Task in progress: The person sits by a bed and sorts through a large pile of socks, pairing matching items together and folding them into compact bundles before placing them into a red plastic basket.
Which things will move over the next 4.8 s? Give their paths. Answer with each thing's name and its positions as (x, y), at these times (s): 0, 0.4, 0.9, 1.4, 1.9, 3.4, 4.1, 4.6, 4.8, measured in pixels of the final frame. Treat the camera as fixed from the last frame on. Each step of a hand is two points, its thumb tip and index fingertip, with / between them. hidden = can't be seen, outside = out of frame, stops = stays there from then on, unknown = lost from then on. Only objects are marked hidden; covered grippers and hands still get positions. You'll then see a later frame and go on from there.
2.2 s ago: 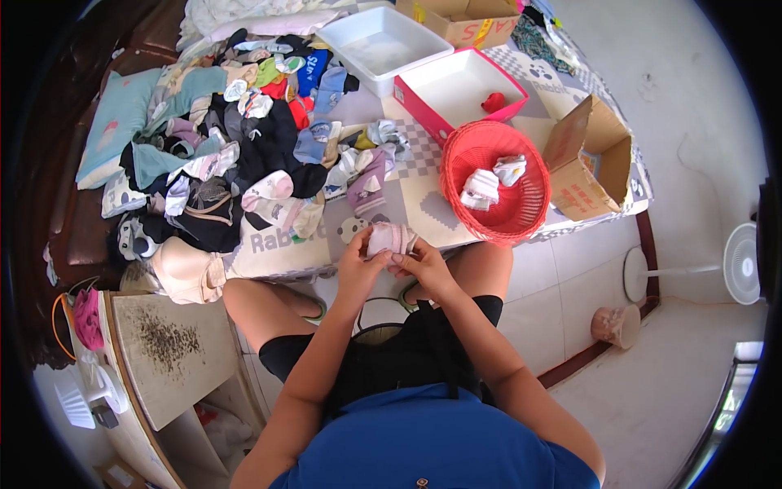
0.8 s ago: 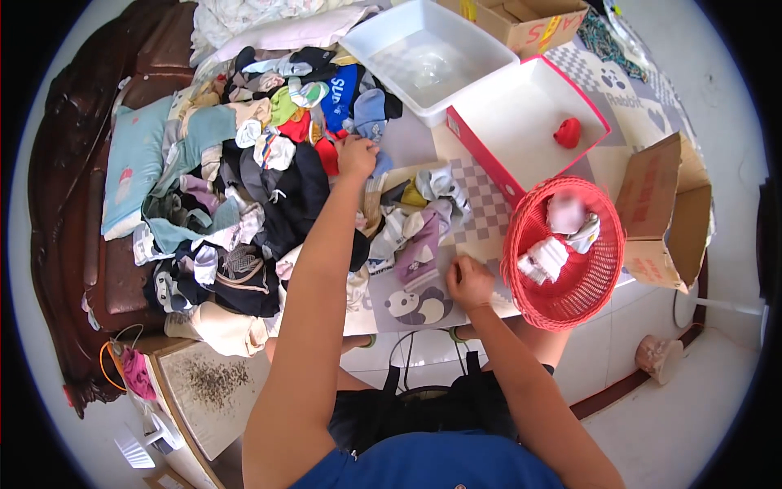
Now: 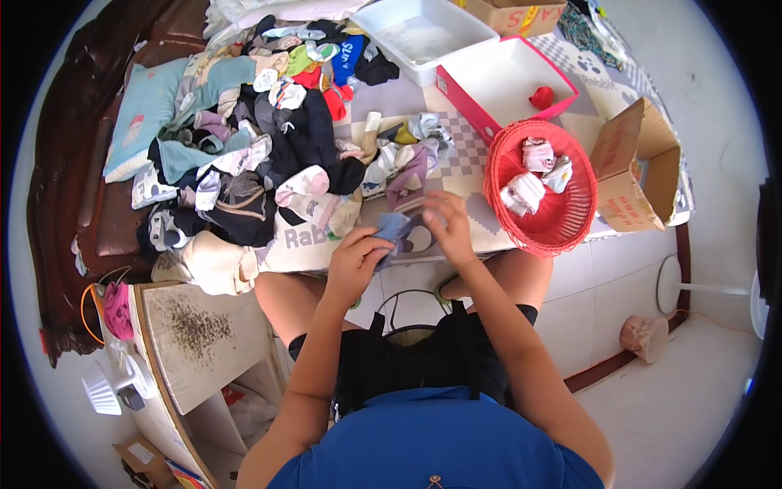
blue sock with lettering: (389, 232) (415, 260) (427, 280) (421, 289) (459, 249) (432, 267) (420, 265) (404, 259) (402, 258)
blue sock with lettering: (393, 225) (397, 249) (398, 251) (382, 246) (387, 251) (433, 281) (417, 263) (403, 255) (401, 254)
left hand: (383, 247)/(387, 242) (388, 229)/(394, 225) (366, 225)/(375, 220) (374, 232)/(388, 225) (368, 233)/(388, 229) (440, 278)/(444, 268) (388, 251)/(384, 241) (432, 269)/(435, 283) (417, 256)/(425, 254)
right hand: (426, 218)/(428, 206) (412, 263)/(411, 247) (426, 276)/(417, 269) (426, 292)/(418, 279) (440, 262)/(445, 245) (434, 239)/(436, 231) (447, 258)/(447, 252) (436, 264)/(430, 271) (435, 278)/(434, 274)

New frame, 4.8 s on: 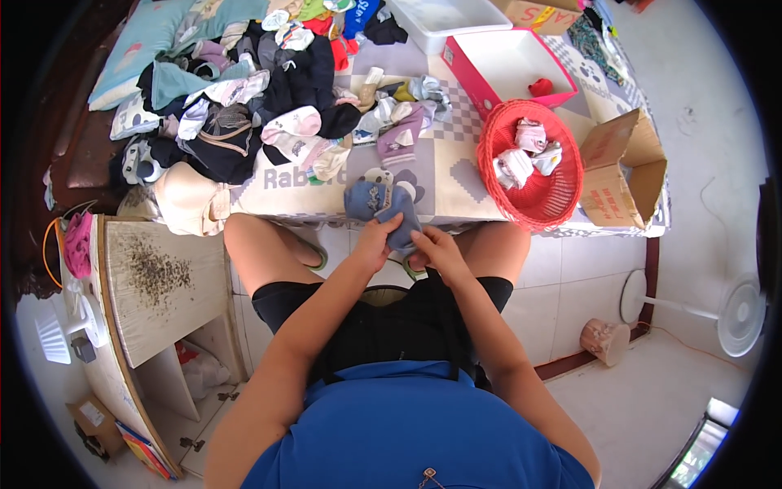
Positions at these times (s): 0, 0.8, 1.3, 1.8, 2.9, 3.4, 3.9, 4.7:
blue sock with lettering: (385, 208) (411, 205) (409, 206) (418, 212) (429, 233) (425, 230) (420, 235) (418, 227)
blue sock with lettering: (381, 208) (408, 208) (408, 210) (418, 215) (429, 235) (424, 233) (420, 238) (418, 228)
left hand: (397, 212)/(404, 212) (408, 218)/(416, 208) (407, 226)/(417, 215) (420, 228)/(426, 216) (426, 241)/(429, 221) (426, 233)/(429, 220) (418, 231)/(420, 217) (412, 223)/(399, 225)
right hand: (413, 236)/(412, 234) (423, 225)/(431, 220) (432, 243)/(425, 228) (429, 236)/(437, 225) (448, 222)/(436, 222) (452, 225)/(430, 221) (437, 244)/(429, 218) (438, 235)/(431, 216)

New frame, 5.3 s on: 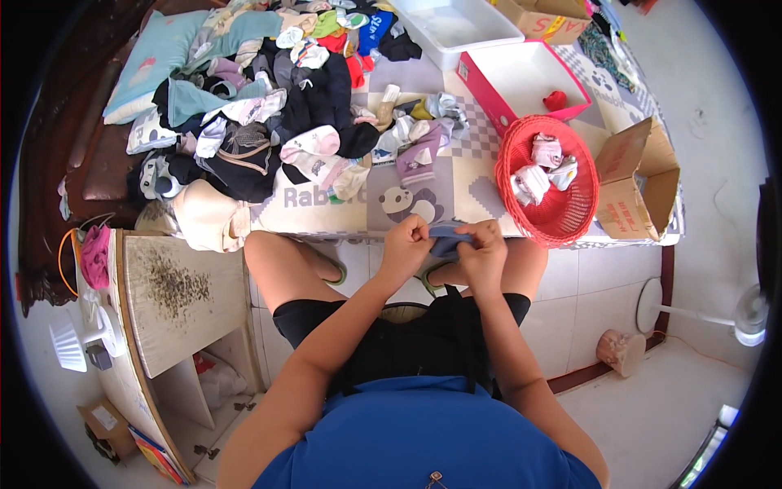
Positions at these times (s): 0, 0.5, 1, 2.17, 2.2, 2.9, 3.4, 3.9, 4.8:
blue sock with lettering: (445, 240) (534, 184) (528, 195) stops
blue sock with lettering: (445, 241) (534, 185) (528, 196) stops
pale blue-grey sock: (446, 108) (446, 108) (451, 109) (428, 195) (427, 194) (433, 198) stops
beige sock: (386, 106) (386, 106) (386, 106) (396, 109) (396, 106) hidden hidden (360, 138) (360, 138)
small cream and pink sock: hidden hidden hidden hidden hidden (392, 113) (390, 106) (398, 211) (422, 229)
left hand: (436, 239)/(422, 238) (409, 180)/(413, 160) (370, 181)/(371, 154) (383, 121)/(381, 117) (386, 113)/(385, 111) (364, 121)/(368, 104) (392, 125)/(395, 115) (394, 215)/(385, 201) (384, 238)/(389, 234)
right hand: (470, 243)/(464, 230) (497, 207)/(497, 200) (450, 146)/(456, 136) (460, 200)/(459, 197) (462, 197)/(460, 194) (471, 195)/(467, 191) (466, 194)/(463, 191) (422, 227)/(431, 204) (464, 197)/(455, 194)

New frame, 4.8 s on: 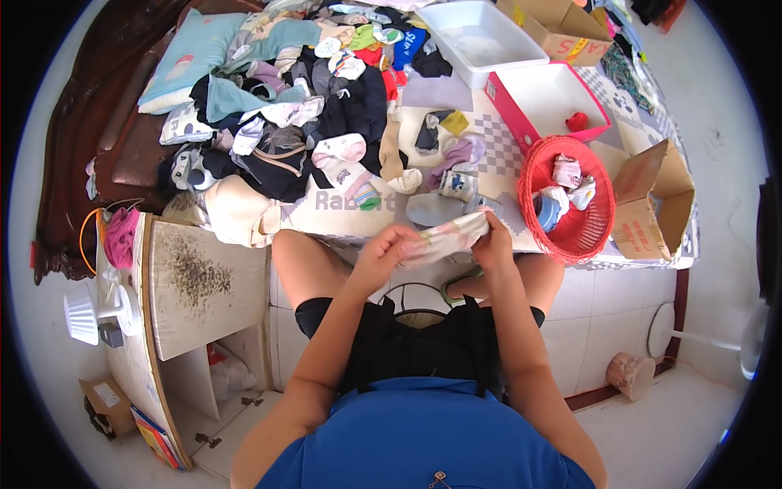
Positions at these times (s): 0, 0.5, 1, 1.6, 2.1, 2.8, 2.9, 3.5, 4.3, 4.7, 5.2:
small cream and pink sock: (445, 238) (449, 148) (440, 142) stops
white cartoon sock with pink trim: (341, 159) (338, 155) (341, 162) (390, 189) (448, 221) (459, 184) stops
white cartoon sock with pink trim: (293, 112) (293, 112) (293, 112) (293, 112) (293, 112) (296, 109) (302, 121) (416, 228) (421, 238) (431, 242) (424, 231)
left hand: (409, 244)/(414, 240) (360, 194)/(349, 178) (369, 194)/(363, 186) (418, 215)/(416, 208) (417, 235)/(421, 221) (297, 127)/(290, 119) (315, 144)/(316, 134) (370, 236)/(361, 209) (379, 221)/(389, 214) (403, 223)/(420, 225) (415, 223)/(418, 213)
right hand: (486, 211)/(477, 208) (467, 158)/(460, 152) (421, 221)/(413, 224) (434, 204)/(434, 189) (457, 198)/(455, 190) (439, 236)/(436, 223) (436, 236)/(433, 222) (465, 212)/(462, 201) (455, 253)/(477, 230) (438, 254)/(438, 248) (440, 257)/(438, 262)

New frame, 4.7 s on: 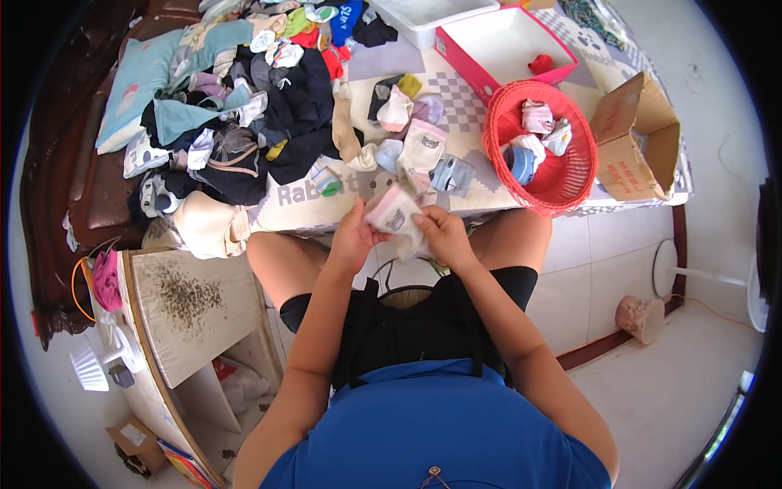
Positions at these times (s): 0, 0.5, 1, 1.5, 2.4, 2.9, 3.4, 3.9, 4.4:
white cartoon sock with pink trim: (420, 150) (420, 150) (421, 162) (416, 217) (397, 188) (402, 196) (416, 172) (433, 174) (417, 195)
white cartoon sock with pink trim: (398, 218) (389, 207) (379, 215) (401, 215) (391, 188) (397, 197) (412, 172) (429, 170) (414, 195)
left hand: (368, 202)/(387, 200) (381, 200)/(382, 188) (371, 205)/(381, 197) (382, 188)/(414, 184) (357, 177)/(384, 167) (366, 164)/(382, 155) (382, 119)/(391, 108) (400, 158)/(395, 151) (404, 179)/(416, 174)
right hand: (410, 228)/(410, 221) (415, 230)/(414, 236) (432, 183)/(437, 180) (436, 235)/(441, 231) (424, 214)/(428, 213) (418, 228)/(406, 214) (431, 229)/(429, 211) (439, 223)/(441, 213) (431, 245)/(426, 235)

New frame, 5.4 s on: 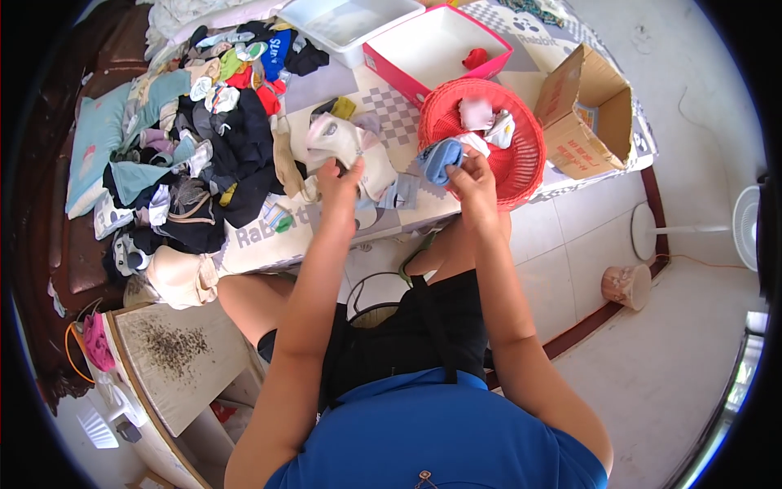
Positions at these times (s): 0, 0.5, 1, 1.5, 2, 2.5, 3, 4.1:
blue sock with lettering: (442, 160) (401, 211) (394, 200) (395, 230) (395, 214) (398, 222) (386, 216) (464, 142)
blue sock with lettering: (442, 161) (401, 213) (393, 201) (394, 232) (393, 216) (400, 229) (395, 230) (462, 149)
left hand: (355, 161)/(334, 155) (386, 213)/(393, 191) (386, 212)/(376, 196) (381, 233)/(390, 217) (389, 215)/(396, 212) (366, 203)/(385, 201) (352, 201)/(364, 193) (374, 209)/(365, 175)
right hand: (444, 168)/(451, 147) (421, 196)/(411, 189) (404, 217)/(404, 187) (404, 215)/(393, 208) (392, 216)/(398, 195) (421, 198)/(408, 204) (406, 226)/(408, 209) (504, 155)/(502, 146)

